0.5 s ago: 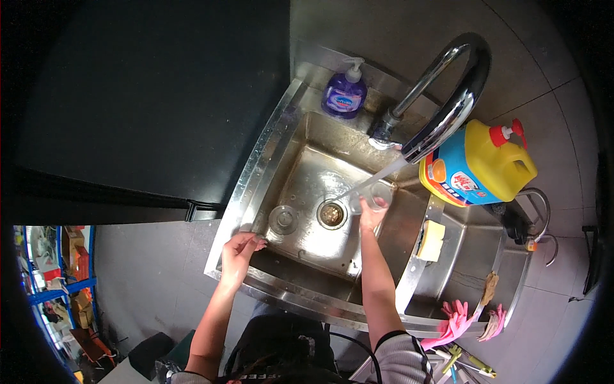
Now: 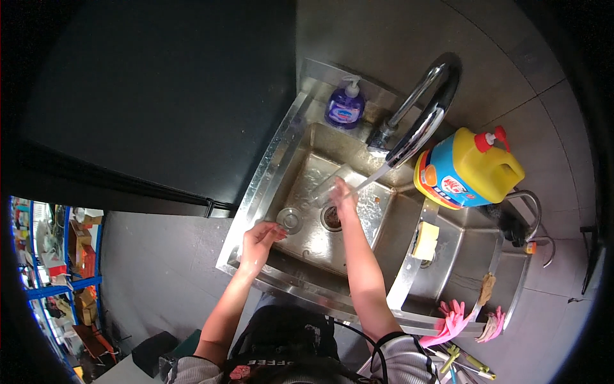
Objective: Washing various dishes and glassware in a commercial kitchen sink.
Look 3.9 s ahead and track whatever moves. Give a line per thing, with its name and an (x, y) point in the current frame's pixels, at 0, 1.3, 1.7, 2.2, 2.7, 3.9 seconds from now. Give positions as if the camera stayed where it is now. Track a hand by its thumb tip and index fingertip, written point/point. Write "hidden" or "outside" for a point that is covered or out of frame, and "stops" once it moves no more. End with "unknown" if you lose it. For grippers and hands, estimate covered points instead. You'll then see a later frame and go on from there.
clear drinking glass: (332, 187) (352, 197) (351, 170) (338, 205) (353, 237) (370, 234)
left hand: (274, 229)/(278, 228) (276, 232)/(280, 234) (284, 237)/(288, 239) (280, 241)/(284, 243) (276, 240)/(280, 243) (389, 153)/(371, 142)
right hand: (336, 180)/(339, 182) (348, 203)/(367, 185) (332, 178)/(358, 165) (329, 214)/(341, 198) (342, 232)/(357, 227) (357, 237)/(376, 229)

